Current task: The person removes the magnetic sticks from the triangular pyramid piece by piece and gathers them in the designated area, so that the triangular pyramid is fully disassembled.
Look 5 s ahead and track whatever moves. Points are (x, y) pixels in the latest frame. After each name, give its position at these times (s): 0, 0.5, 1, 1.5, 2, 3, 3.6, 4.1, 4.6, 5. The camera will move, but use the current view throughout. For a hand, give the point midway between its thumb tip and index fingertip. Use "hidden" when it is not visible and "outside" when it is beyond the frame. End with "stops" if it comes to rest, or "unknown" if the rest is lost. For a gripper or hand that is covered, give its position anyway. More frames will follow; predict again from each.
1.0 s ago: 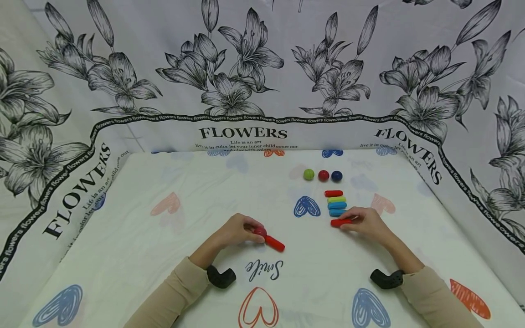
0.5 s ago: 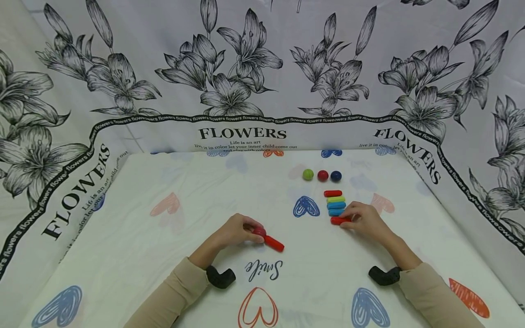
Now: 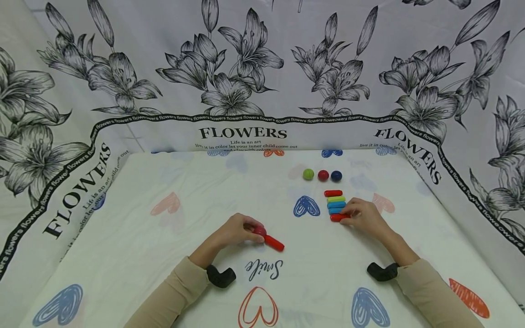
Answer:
red magnetic ball: (259, 232) (259, 233) (262, 233) (266, 232) (269, 231) (275, 223) (276, 223) (276, 223) (287, 211) (296, 202)
left hand: (257, 235) (258, 235) (259, 234) (264, 234) (267, 233) (273, 238) stops
right hand: (336, 219) (333, 218) (310, 227) (288, 234) (271, 236) (270, 225) stops

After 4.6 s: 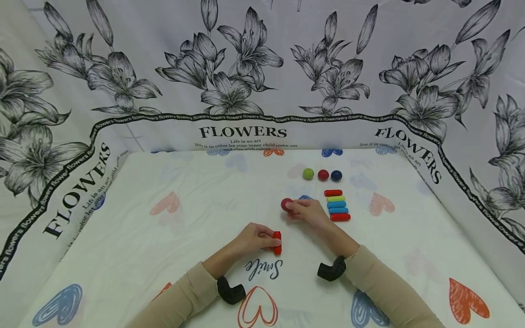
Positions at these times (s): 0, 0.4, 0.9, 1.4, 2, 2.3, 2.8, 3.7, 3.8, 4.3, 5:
red magnetic ball: (287, 210) (296, 201) (322, 189) (338, 183) (347, 178) stops
red magnetic stick: (277, 242) (277, 242) (277, 242) (278, 242) (278, 241) (277, 241) (277, 241) (278, 241) (279, 240) (298, 234) (320, 225)
left hand: (273, 242) (273, 241) (274, 241) (273, 241) (274, 241) (274, 241) (273, 241) (275, 241) (276, 240) (297, 234) (321, 228)

